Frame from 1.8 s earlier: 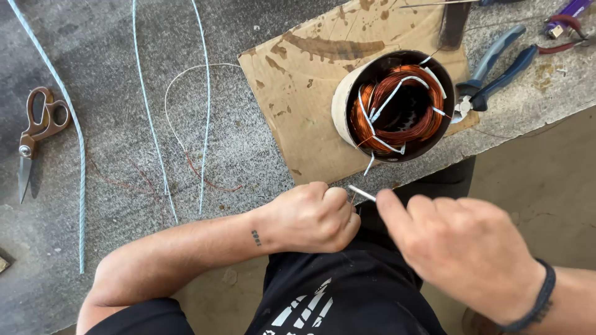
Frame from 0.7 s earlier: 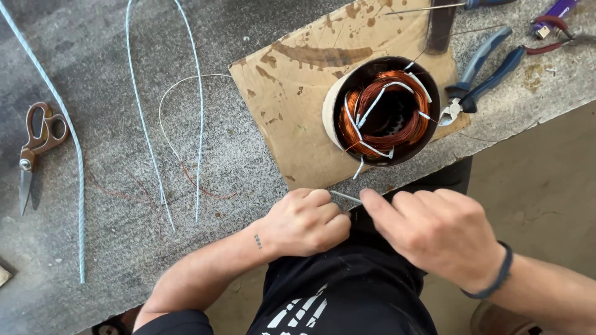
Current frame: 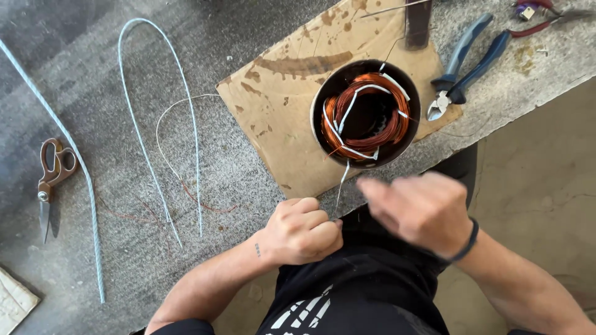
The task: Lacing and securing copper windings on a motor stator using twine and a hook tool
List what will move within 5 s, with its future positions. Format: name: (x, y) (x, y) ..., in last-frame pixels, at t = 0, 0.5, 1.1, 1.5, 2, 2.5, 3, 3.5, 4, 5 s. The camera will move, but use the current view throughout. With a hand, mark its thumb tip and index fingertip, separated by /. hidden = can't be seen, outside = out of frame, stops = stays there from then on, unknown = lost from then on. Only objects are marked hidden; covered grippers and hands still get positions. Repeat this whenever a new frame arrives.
small metal knife: (354, 185) (341, 203) (340, 192) (342, 201) (338, 208) (371, 206) (349, 188) (338, 190) (350, 185) (342, 200)
left hand: (342, 223)/(317, 239) (345, 230)/(319, 247) (346, 231)/(321, 246) (346, 232)/(320, 247) (344, 233)/(318, 247) (343, 228)/(318, 243) (342, 230)/(316, 241) (340, 231)/(315, 241) (341, 235)/(314, 245) (338, 237)/(303, 246)
right hand: (373, 199)/(365, 185) (348, 201)/(343, 195) (338, 192)/(333, 185) (344, 199)/(339, 192) (346, 199)/(345, 196) (366, 214)/(367, 192) (354, 195)/(350, 189) (350, 198)/(345, 190) (360, 191)/(355, 180) (354, 200)/(347, 192)

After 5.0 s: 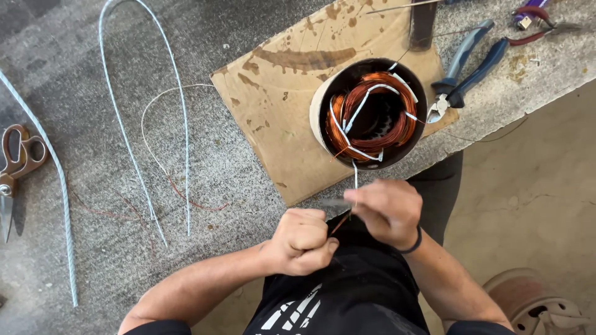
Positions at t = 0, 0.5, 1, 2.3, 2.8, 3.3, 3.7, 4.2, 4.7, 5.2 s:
small metal knife: (343, 202) (329, 218) (333, 218) (353, 193) (349, 203) (346, 210) (358, 194) (361, 191) (357, 194) (351, 194)
left hand: (338, 239)/(302, 248) (338, 247)/(304, 255) (341, 253)/(304, 259) (355, 240)/(337, 254) (351, 237)/(337, 247) (350, 239)/(337, 247) (347, 238)/(335, 249) (350, 241)/(335, 251) stops
right hand: (355, 203)/(347, 195) (338, 221)/(329, 207) (341, 223)/(332, 211) (385, 192)/(363, 184) (383, 208)/(363, 197) (382, 215)/(360, 204) (390, 191)/(372, 188) (390, 187)/(375, 184) (385, 190)/(371, 184) (376, 192)/(367, 183)

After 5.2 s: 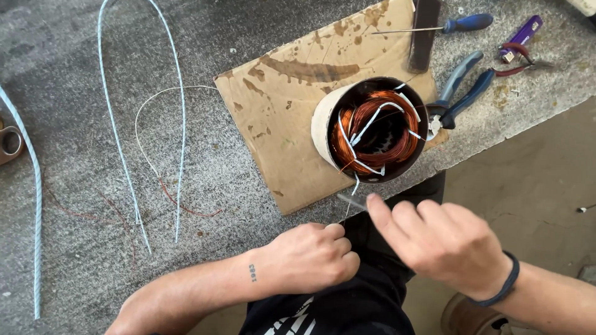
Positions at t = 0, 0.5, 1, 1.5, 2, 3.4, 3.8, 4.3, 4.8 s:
small metal knife: (359, 206) (359, 213) (360, 214) (357, 222) (360, 223) (381, 221) (350, 216) (356, 211) (356, 203)
left hand: (349, 256)/(333, 265) (349, 257)/(334, 266) (349, 260)/(334, 268) (349, 259)/(335, 266) (349, 264)/(334, 270) (354, 269)/(323, 272) (348, 265)/(342, 276) (350, 262)/(335, 277) (348, 258)/(334, 274)
right hand: (384, 205)/(375, 195) (387, 219)/(372, 205) (391, 218)/(376, 207) (386, 224)/(373, 216) (393, 223)/(376, 215) (384, 225)/(379, 211) (353, 221)/(341, 204) (355, 217)/(348, 199) (356, 207)/(346, 194)

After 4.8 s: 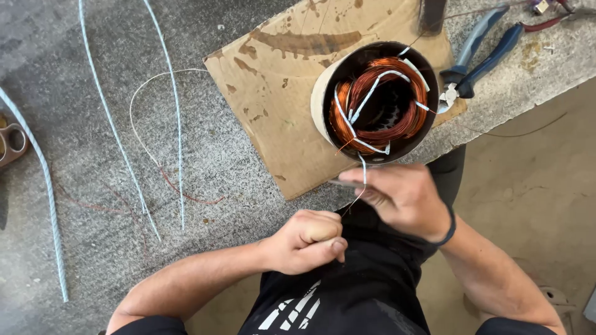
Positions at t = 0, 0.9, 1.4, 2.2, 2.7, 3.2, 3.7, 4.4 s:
small metal knife: (356, 185) (353, 192) (352, 191) (358, 183) (363, 181) (377, 170) (376, 162) (381, 169)
left hand: (345, 244)/(332, 260) (357, 262)/(325, 265) (357, 263)/(326, 264) (346, 248)/(329, 270) (345, 247)/(329, 270) (354, 284)/(318, 281) (309, 206)/(310, 213) (364, 201)/(368, 204)
right hand: (355, 189)/(344, 176) (352, 194)/(360, 184) (351, 194)/(357, 185) (353, 184)/(342, 175) (355, 185)/(343, 175) (369, 178)/(377, 161) (365, 171)/(379, 152) (369, 178)/(377, 155)

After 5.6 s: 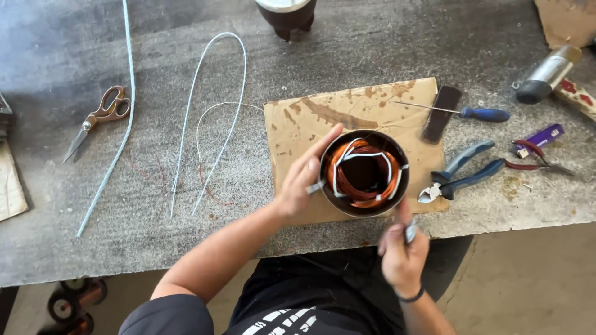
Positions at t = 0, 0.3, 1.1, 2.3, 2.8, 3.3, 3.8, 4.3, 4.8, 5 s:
small metal knife: (411, 232) (380, 247) (355, 261) (333, 210) (334, 203) (339, 212) (341, 211) (332, 204) (322, 210) (315, 220)
motor stator with copper windings: (364, 172) (349, 164) stops
left hand: (317, 158)/(340, 129) (306, 121)/(325, 121) (315, 283)/(316, 253) (317, 274)/(294, 257) (314, 281)/(293, 261) (308, 294)/(301, 268) (303, 291)/(300, 265) (318, 281)/(296, 264) (314, 272)/(294, 267) (307, 265)/(289, 265)
right hand: (394, 226)/(386, 247) (365, 243)/(363, 227) (342, 264)/(342, 247) (351, 226)/(338, 204) (365, 222)/(346, 200) (365, 232)/(351, 208) (361, 227)/(351, 206) (361, 218)/(341, 201) (351, 233)/(332, 209) (342, 241)/(324, 220)

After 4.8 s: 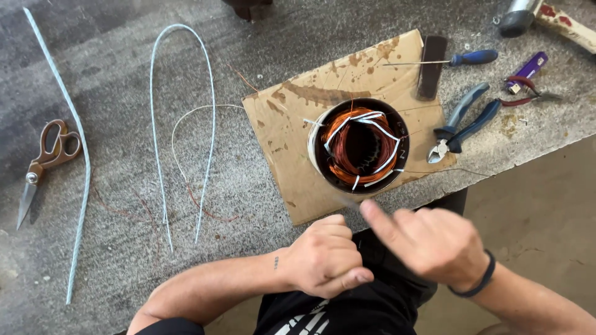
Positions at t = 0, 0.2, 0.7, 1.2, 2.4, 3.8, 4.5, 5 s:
small metal knife: (354, 205) (349, 217) (355, 207) hidden (412, 232) (360, 192) (365, 216) (354, 213)
left hand: (370, 275)/(340, 272) (363, 271)/(336, 272) (363, 278)/(334, 280) (361, 278)/(331, 283) (330, 204)/(363, 231) (367, 267)/(345, 261) (371, 264)/(350, 262) (373, 273)/(349, 267)
right hand: (393, 221)/(365, 201) (385, 231)/(359, 215) (393, 224)/(367, 205) (395, 217)/(370, 198) (403, 245)/(406, 222) (401, 199)/(371, 187) (422, 223)/(378, 210) (407, 228)/(371, 212)

